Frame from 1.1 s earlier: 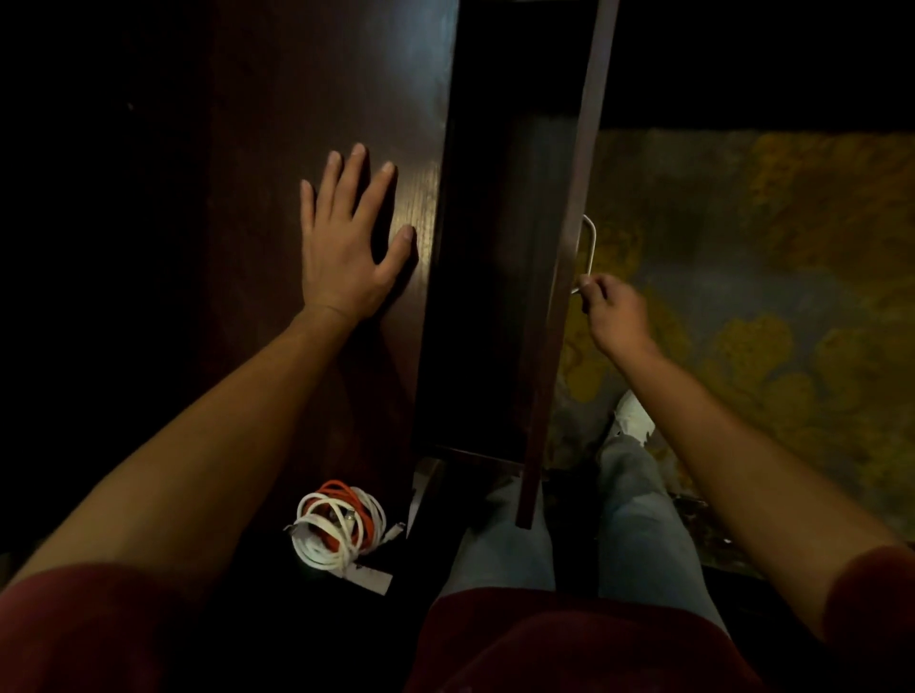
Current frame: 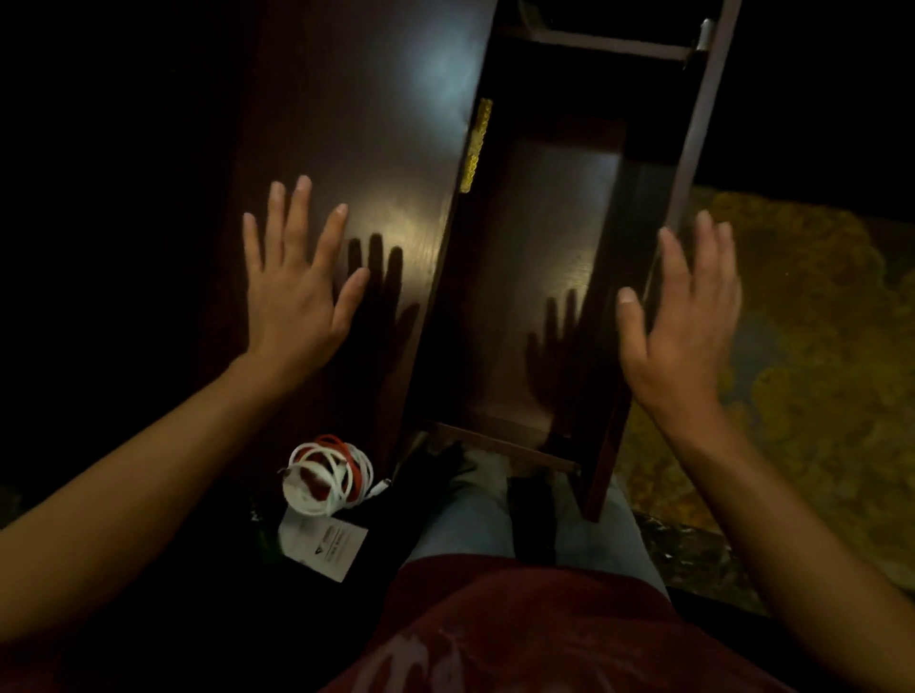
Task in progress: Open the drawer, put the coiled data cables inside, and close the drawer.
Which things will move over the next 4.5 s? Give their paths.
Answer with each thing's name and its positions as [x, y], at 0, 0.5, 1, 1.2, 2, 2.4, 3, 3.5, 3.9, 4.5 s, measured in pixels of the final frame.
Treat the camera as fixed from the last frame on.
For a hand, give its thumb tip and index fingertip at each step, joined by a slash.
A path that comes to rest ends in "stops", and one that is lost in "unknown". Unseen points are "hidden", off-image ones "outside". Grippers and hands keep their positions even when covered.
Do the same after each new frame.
coiled white and red data cables: [329, 476] [329, 476] [318, 473] [320, 471] [459, 363] [516, 321] [525, 313] stops
left hand: [359, 267]/[334, 206] [262, 460]/[223, 408] [305, 486]/[285, 456] [307, 480]/[292, 453] [442, 377]/[428, 346] [500, 327]/[491, 298] [514, 319]/[510, 298] [515, 316]/[503, 292] [510, 277]/[499, 237] [410, 222]/[397, 179]
right hand: [631, 287]/[679, 227] [340, 453]/[354, 387] [312, 488]/[337, 431] [316, 483]/[341, 427] [470, 367]/[487, 332] [527, 320]/[539, 308] [533, 320]/[542, 305] [535, 319]/[551, 300] [573, 276]/[590, 225] [663, 307]/[638, 315]

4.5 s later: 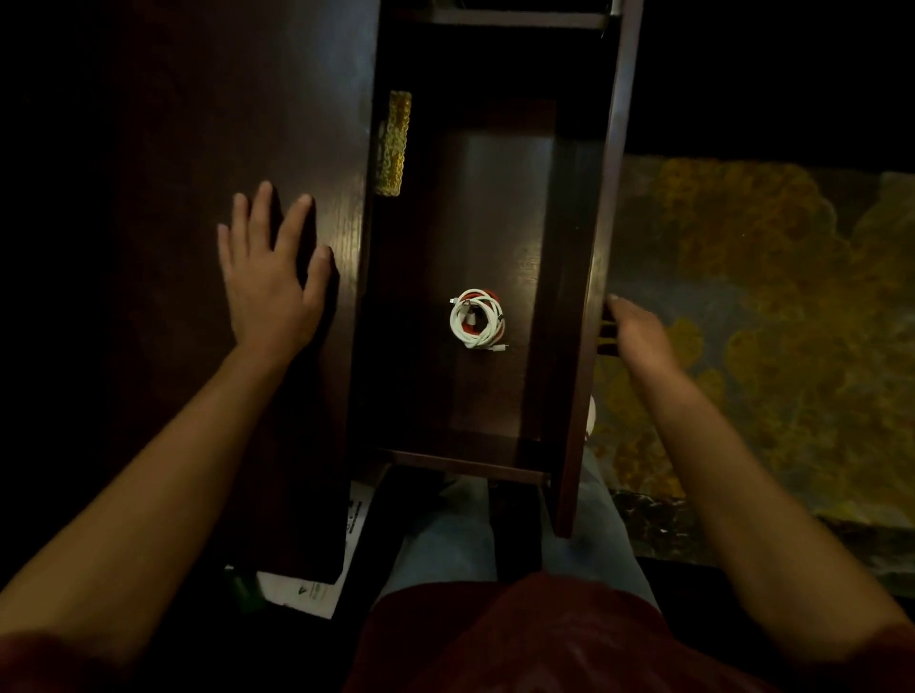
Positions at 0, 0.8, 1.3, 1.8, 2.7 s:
dark wooden drawer: [486, 250] [445, 239] [407, 227] [399, 233] [396, 229]
right hand: [612, 297]/[589, 308] [536, 278]/[527, 293] [444, 269]/[441, 287] [408, 268]/[409, 284] [411, 277]/[407, 272]

